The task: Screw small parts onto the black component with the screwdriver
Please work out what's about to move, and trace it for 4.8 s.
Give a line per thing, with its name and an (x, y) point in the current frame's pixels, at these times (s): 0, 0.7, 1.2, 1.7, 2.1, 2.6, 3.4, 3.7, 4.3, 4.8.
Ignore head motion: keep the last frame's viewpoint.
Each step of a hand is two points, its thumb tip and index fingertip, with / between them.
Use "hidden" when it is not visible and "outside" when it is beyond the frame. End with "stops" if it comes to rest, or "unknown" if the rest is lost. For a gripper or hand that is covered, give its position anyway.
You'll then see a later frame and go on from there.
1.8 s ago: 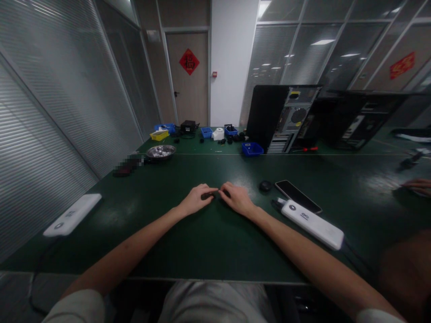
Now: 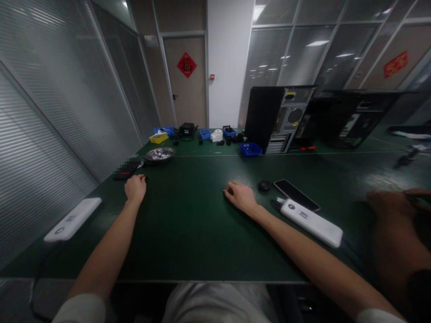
small dark-handled screwdriver: (230, 190) (230, 190) (230, 191) (230, 190) (228, 192) (226, 194) (226, 195) (226, 195) (225, 198) (225, 199)
left hand: (145, 178)/(144, 176) (144, 179)/(145, 179) (150, 175)/(152, 176) (214, 199)/(218, 199) (212, 198)/(217, 193) (211, 196)/(214, 194) (210, 197)/(214, 194) (211, 197)/(214, 194) (212, 199)/(218, 197) (214, 202)/(221, 201)
right hand: (225, 191)/(229, 192) (225, 191)/(229, 192) (225, 191)/(228, 192) (225, 191)/(229, 192) (223, 193)/(226, 194) (221, 196)/(224, 196) (221, 196)/(223, 195) (221, 196)/(223, 195) (220, 199)/(222, 197) (220, 201)/(220, 201)

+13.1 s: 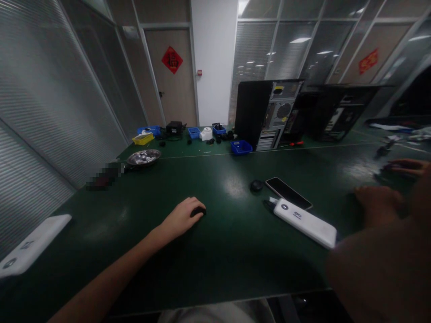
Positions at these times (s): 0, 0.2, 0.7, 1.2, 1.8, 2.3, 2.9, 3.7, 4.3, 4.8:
small dark-handled screwdriver: hidden hidden hidden (233, 187) (234, 190) (233, 190) (233, 190) (233, 191) (227, 193) (226, 201)
small black component: (202, 212) (200, 208) (172, 191) (147, 190) (118, 190) (113, 190) hidden hidden (127, 191) (211, 205)
left hand: (203, 214)/(206, 210) (199, 212)/(202, 207) (172, 193)/(174, 189) unknown

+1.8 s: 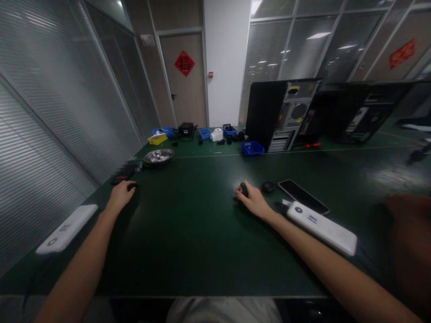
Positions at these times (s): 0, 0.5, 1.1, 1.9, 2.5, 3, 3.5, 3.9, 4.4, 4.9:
small dark-handled screwdriver: (244, 189) (244, 190) (243, 190) (243, 191) (237, 192) (236, 200) (237, 203) stops
small black component: (135, 186) (130, 186) hidden hidden (143, 187) (222, 204) stops
left hand: (135, 188)/(136, 183) (131, 187)/(131, 184) (128, 187)/(132, 185) (128, 188)/(132, 186) (145, 187)/(147, 187) (221, 206)/(222, 207) (219, 205)/(223, 202) (219, 206)/(224, 205) (219, 209)/(225, 207) (221, 207)/(226, 202)
right hand: (237, 192)/(239, 193) (237, 193)/(239, 194) (237, 194)/(239, 195) (237, 194)/(238, 194) (232, 193)/(235, 198) (232, 204)/(232, 202) (233, 206)/(233, 205) (232, 207)/(231, 205) stops

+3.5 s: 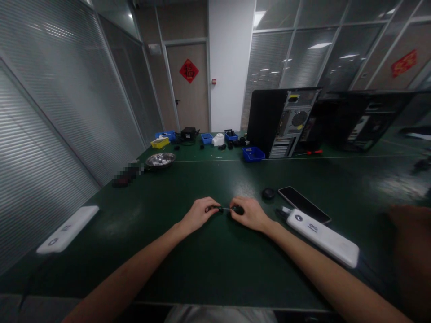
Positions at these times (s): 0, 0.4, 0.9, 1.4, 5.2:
small dark-handled screwdriver: (236, 209) (235, 210) (233, 212) (233, 210) (280, 199)
left hand: (218, 210)/(222, 208) (218, 211)/(223, 210) (218, 214)/(224, 213) (219, 212)/(225, 208) (126, 191)/(125, 191)
right hand: (232, 212)/(232, 210) (230, 212)/(230, 211) (229, 215)/(227, 213) (228, 212)/(227, 210) (242, 194)/(234, 192)

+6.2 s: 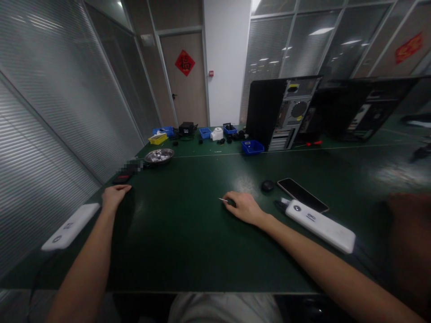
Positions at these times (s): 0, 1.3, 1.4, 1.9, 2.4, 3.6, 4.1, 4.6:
small dark-handled screwdriver: (230, 202) (236, 204) (236, 204) (235, 206) (235, 205) (238, 201) (238, 197) (239, 198)
small black component: hidden (221, 210) (221, 210) (221, 210) (222, 209) (221, 208) (225, 211) (135, 184)
left hand: (131, 185)/(129, 187) (219, 211)/(222, 208) (219, 212)/(222, 208) (219, 212)/(225, 207) (219, 211)/(228, 206) (220, 217)/(228, 200) (225, 214)/(229, 208) (141, 184)/(141, 181)
right hand: (226, 204)/(224, 202) (230, 207)/(232, 206) (230, 207)/(232, 206) (229, 207)/(230, 207) (228, 206)/(230, 207) (231, 203)/(234, 203) (232, 198)/(234, 198) (233, 198)/(234, 198)

